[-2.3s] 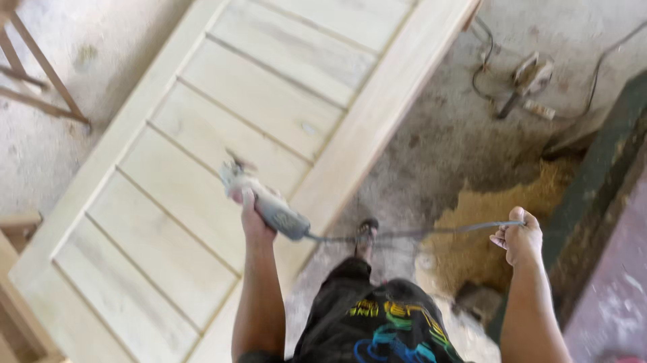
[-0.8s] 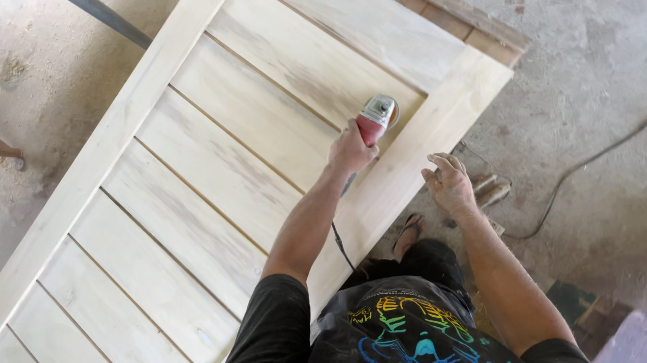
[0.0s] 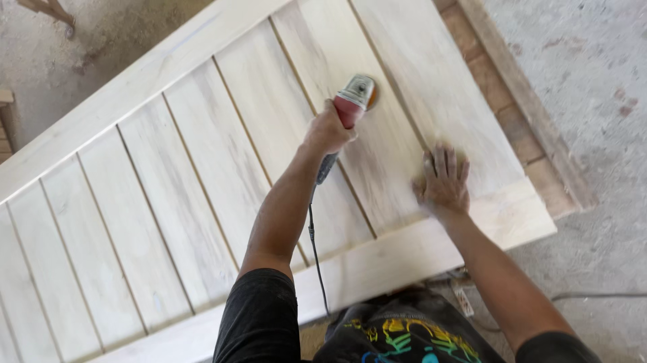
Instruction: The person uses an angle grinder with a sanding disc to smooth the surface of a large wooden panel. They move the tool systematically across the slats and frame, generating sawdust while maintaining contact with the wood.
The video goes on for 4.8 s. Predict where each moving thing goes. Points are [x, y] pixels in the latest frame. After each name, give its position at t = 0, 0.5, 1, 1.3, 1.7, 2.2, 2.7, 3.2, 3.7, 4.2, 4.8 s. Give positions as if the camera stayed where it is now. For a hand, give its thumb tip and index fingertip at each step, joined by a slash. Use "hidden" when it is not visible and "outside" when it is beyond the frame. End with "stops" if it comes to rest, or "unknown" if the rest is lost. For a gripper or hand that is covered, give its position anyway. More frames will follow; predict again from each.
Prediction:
red and gray corded angle grinder: [341, 123] [319, 18] [350, 101] [380, 164] [399, 213] [349, 191] [295, 59] [302, 108] [357, 220] [306, 191] [263, 77]
left hand: [353, 130]/[335, 107] [332, 24]/[309, 3] [359, 109]/[341, 86] [385, 176]/[370, 150] [395, 227]/[390, 198] [350, 207]/[341, 181] [304, 65]/[286, 41] [312, 116]/[293, 93] [360, 238]/[349, 212] [313, 204]/[299, 178] [276, 84]/[254, 60]
right hand: [412, 180]/[428, 151] [412, 177]/[428, 148] [423, 171]/[439, 146] [449, 164]/[445, 147] [457, 160]/[446, 148] [411, 182]/[415, 155] [401, 184]/[410, 154] [402, 187]/[411, 157] [415, 184]/[416, 158] [387, 176]/[409, 149] [391, 175]/[412, 148]

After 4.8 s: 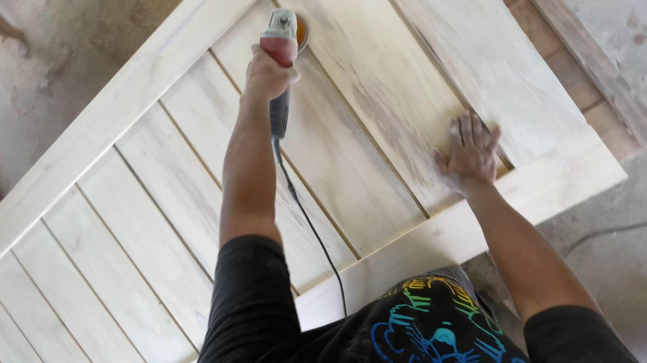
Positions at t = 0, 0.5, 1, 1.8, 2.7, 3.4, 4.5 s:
red and gray corded angle grinder: [279, 69] [388, 202] [445, 196] [430, 211] [436, 199] [328, 266] [263, 121]
left hand: [296, 74]/[265, 50] [392, 218]/[382, 187] [448, 212]/[443, 177] [432, 226]/[427, 193] [441, 215]/[432, 185] [333, 287]/[322, 257] [274, 129]/[249, 107]
right hand: [436, 151]/[455, 118] [463, 173]/[475, 144] [486, 207]/[512, 184] [483, 207]/[510, 184] [483, 206]/[507, 181] [391, 210]/[393, 180] [375, 196]/[379, 163]

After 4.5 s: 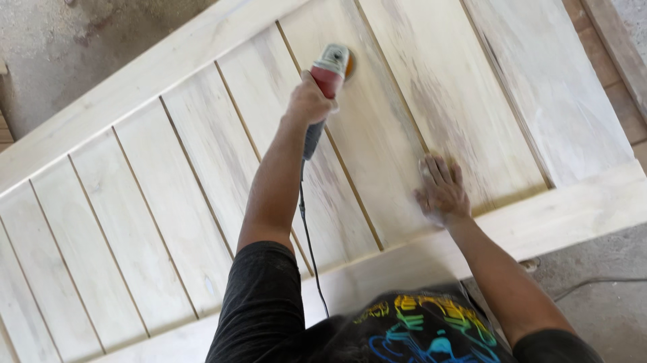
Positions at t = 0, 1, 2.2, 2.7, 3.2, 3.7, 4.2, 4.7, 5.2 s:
red and gray corded angle grinder: [322, 96] [356, 106] [337, 265] [272, 133] [272, 116] [326, 238] [307, 280] [269, 239] [217, 114]
left hand: [333, 106]/[312, 80] [368, 112]/[344, 89] [344, 285]/[329, 253] [281, 140]/[261, 118] [283, 125]/[265, 100] [326, 255]/[317, 229] [307, 297]/[302, 268] [272, 254]/[266, 228] [226, 123]/[208, 99]
right hand: [415, 190]/[424, 159] [462, 149]/[478, 126] [383, 192]/[395, 161] [371, 180]/[391, 153] [373, 181]/[393, 153] [378, 183]/[389, 158] [355, 218]/[378, 188] [334, 208]/[338, 185] [336, 208]/[341, 186]

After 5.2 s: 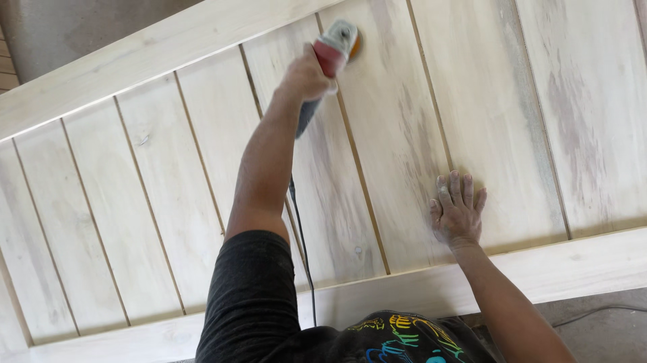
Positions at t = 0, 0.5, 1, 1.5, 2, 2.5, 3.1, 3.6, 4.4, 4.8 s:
red and gray corded angle grinder: [322, 74] [352, 132] [393, 263] [371, 86] [387, 156] [352, 266] [300, 181] [284, 87] [337, 284] [290, 303]
left hand: [332, 86]/[315, 54] [361, 128]/[345, 100] [392, 287]/[388, 251] [380, 109]/[364, 77] [396, 176]/[384, 143] [367, 278]/[358, 250] [307, 194]/[295, 167] [297, 105]/[279, 71] [331, 301]/[331, 271] [290, 323]/[285, 290]
right hand: [433, 201]/[442, 178] [435, 210]/[443, 185] [466, 185]/[473, 169] [459, 175]/[473, 168] [451, 178]/[464, 165] [416, 195]/[432, 173] [396, 224]/[424, 199] [395, 224]/[423, 199] [393, 234]/[417, 209] [375, 250]/[402, 223]

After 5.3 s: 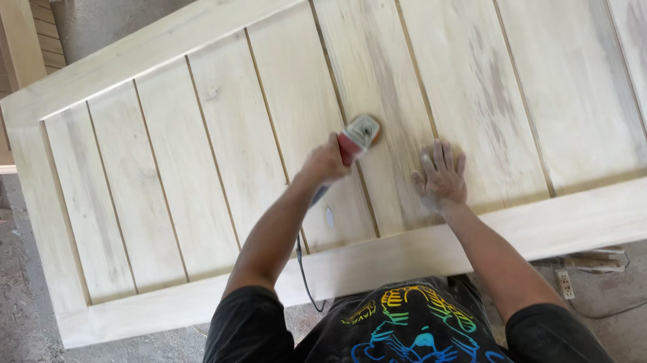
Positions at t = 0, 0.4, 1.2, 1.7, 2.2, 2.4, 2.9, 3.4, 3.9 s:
red and gray corded angle grinder: [342, 155] [322, 38] [376, 225] [329, 211] [288, 75] [275, 53] [309, 158] [323, 237] [282, 195]
left hand: [348, 168]/[337, 143] [337, 53]/[318, 27] [377, 249]/[368, 215] [327, 228]/[322, 199] [298, 86]/[282, 58] [284, 63]/[269, 41] [314, 172]/[303, 147] [318, 255]/[317, 222] [286, 210]/[280, 182]
right hand: [414, 174]/[424, 147] [417, 180]/[426, 157] [439, 168]/[441, 145] [396, 164]/[420, 138] [393, 168]/[420, 143] [393, 168]/[420, 144] [393, 167]/[421, 143] [387, 181]/[411, 158] [360, 194]/[377, 170]

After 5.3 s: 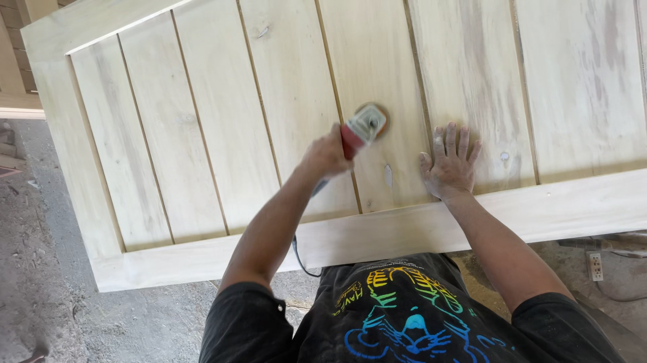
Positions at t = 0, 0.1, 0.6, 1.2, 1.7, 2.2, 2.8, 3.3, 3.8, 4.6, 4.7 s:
red and gray corded angle grinder: [346, 145] [347, 169] [326, 128] [289, 42] [330, 159] outside [356, 144] [387, 196] [329, 199] [365, 162] [359, 140]
left hand: [350, 162]/[341, 133] [349, 185]/[341, 160] [330, 145]/[320, 118] [298, 56]/[283, 24] [325, 177]/[326, 145] [337, 9]/outside [356, 161]/[352, 131] [377, 209]/[384, 183] [326, 213]/[330, 185] [370, 173]/[366, 144] [367, 151]/[358, 122]
right hand: [423, 153]/[440, 125] [422, 155]/[439, 128] [404, 141]/[432, 117] [405, 142]/[432, 117] [408, 143]/[434, 118] [411, 141]/[433, 119] [446, 138]/[442, 125] [437, 208]/[453, 193] [409, 215]/[435, 202] [417, 222]/[442, 209] [416, 221]/[440, 209]

